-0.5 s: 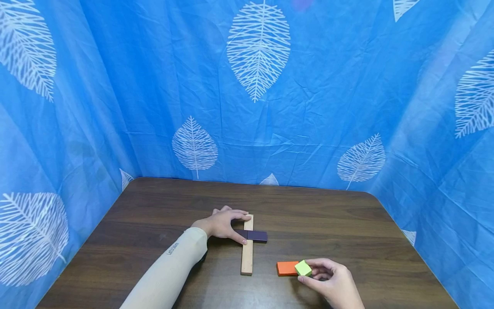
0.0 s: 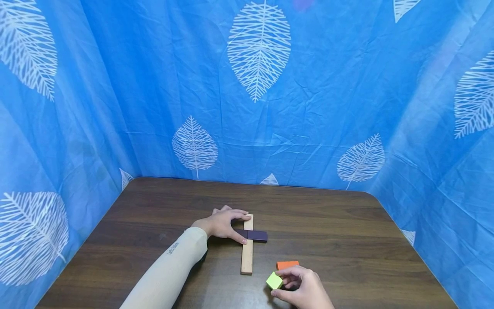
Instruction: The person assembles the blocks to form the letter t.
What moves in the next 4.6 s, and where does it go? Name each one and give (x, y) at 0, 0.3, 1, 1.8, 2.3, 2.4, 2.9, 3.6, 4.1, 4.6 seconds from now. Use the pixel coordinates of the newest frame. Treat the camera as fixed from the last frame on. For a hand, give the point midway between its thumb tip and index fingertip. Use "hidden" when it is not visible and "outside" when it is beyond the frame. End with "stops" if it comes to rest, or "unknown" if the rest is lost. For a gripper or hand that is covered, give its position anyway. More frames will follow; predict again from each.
lime green cube block: (274, 282) (261, 284) (250, 283) stops
right hand: (276, 286) (262, 288) (249, 291) (247, 289) (246, 289) (246, 289) (247, 280) (272, 263) (286, 269) (290, 271)

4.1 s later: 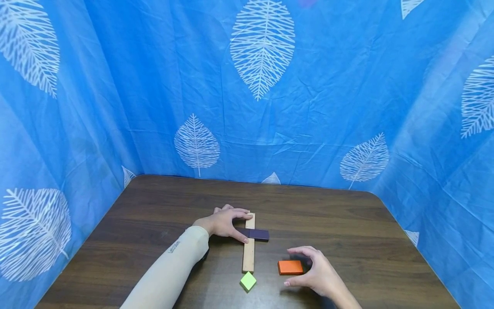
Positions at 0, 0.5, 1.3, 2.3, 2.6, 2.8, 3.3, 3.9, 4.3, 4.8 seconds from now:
orange rectangular block: (290, 267) (290, 267) (291, 267) (285, 272) (278, 281) (274, 288) (268, 294) stops
right hand: (288, 269) (292, 271) (291, 271) (285, 275) (279, 286) (275, 292) (269, 299) stops

